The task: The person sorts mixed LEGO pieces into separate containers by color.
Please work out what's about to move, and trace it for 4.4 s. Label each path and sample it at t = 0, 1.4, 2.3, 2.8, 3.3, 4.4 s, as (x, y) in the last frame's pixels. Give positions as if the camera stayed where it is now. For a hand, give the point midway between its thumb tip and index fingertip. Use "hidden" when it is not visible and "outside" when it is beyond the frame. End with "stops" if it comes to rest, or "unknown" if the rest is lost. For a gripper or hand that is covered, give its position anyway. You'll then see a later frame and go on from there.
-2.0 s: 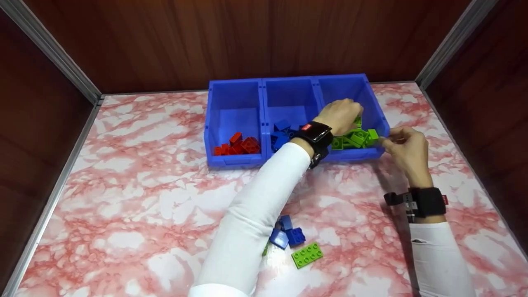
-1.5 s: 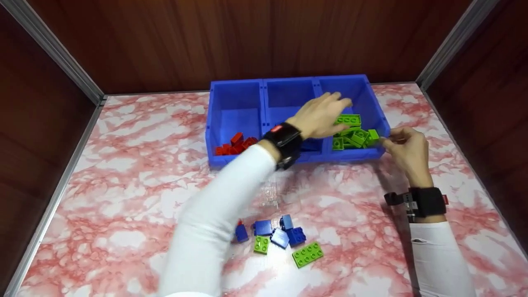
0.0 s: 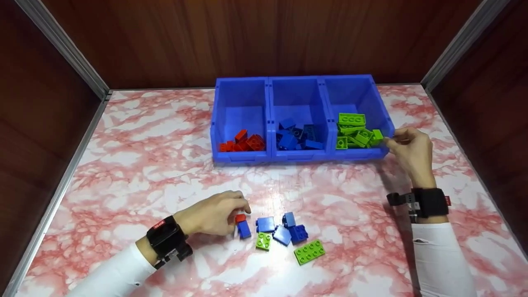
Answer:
small red brick: (241, 219) (242, 140) (244, 146) stops
left hand: (245, 218) (250, 143) (249, 124) (216, 132) (219, 139) (219, 139)
right hand: (392, 135) (392, 134) (392, 135) (392, 134) (392, 135) (313, 242)

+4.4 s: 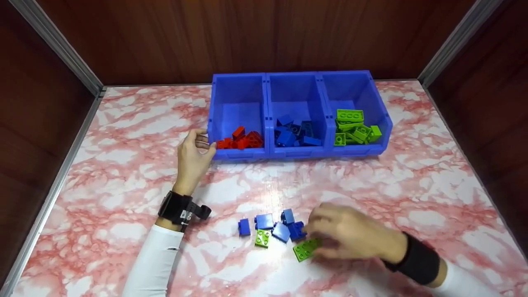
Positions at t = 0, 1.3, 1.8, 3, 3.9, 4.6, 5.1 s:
long flat green brick: (307, 248) (346, 160) (360, 126) hidden (352, 133) stops
dark blue square brick: (296, 230) (296, 230) (296, 230) (296, 230) (295, 228) (297, 230) (304, 198)
right hand: (312, 238) (342, 162) (357, 127) (333, 140) (295, 230) (301, 233) (305, 204)

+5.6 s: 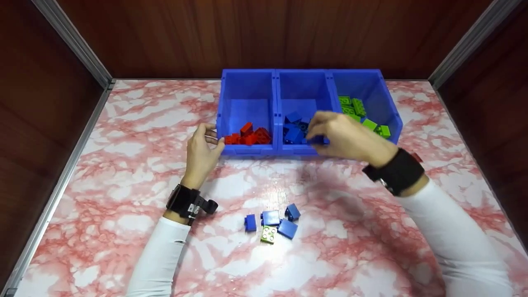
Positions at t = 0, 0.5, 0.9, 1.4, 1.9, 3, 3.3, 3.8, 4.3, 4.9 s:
dark blue square brick: (314, 139) (310, 125) (308, 128) stops
small blue brick: (292, 212) (292, 212) (292, 212) (292, 212) (292, 212) (302, 165) (304, 125) (295, 111) stops
right hand: (314, 143) (310, 127) (307, 128) (301, 169) (295, 207) (301, 166) (300, 128) (297, 111) (294, 110) (293, 171)

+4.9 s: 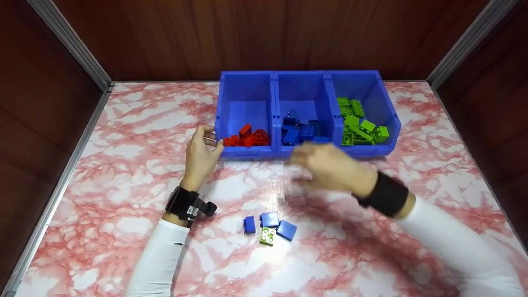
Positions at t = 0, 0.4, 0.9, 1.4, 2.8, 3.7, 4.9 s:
blue square brick: (286, 229) (285, 230) (288, 229) (302, 217) (306, 189) (291, 121) (290, 119)
right hand: (292, 172) (291, 226) (295, 229) (306, 217) (305, 192) (292, 123) (280, 194)

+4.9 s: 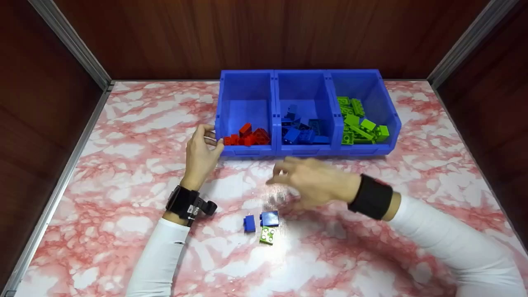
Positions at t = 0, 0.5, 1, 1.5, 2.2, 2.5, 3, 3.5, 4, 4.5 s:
blue square brick: (270, 219) (270, 219) (273, 220) (284, 191) (292, 129) (290, 125) stops
right hand: (280, 193) (272, 221) (276, 219) (286, 194) (292, 129) (291, 126) (289, 123) (291, 152) (280, 209) (271, 236)

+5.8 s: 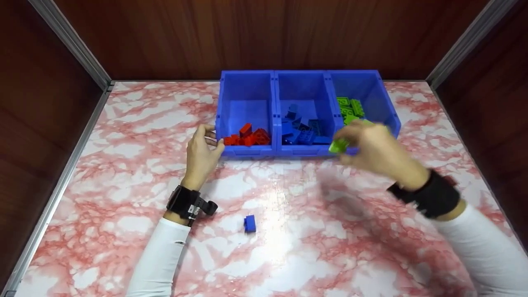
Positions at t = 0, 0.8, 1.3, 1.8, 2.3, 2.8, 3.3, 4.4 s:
green square brick: (339, 146) (370, 126) stops
small blue brick: (249, 224) (249, 224) (249, 224) (249, 224) (249, 224) (249, 224) (256, 227) (308, 130)
right hand: (341, 148) (374, 124) (371, 125) (343, 117) (281, 185) (255, 224) (254, 229) (303, 134)

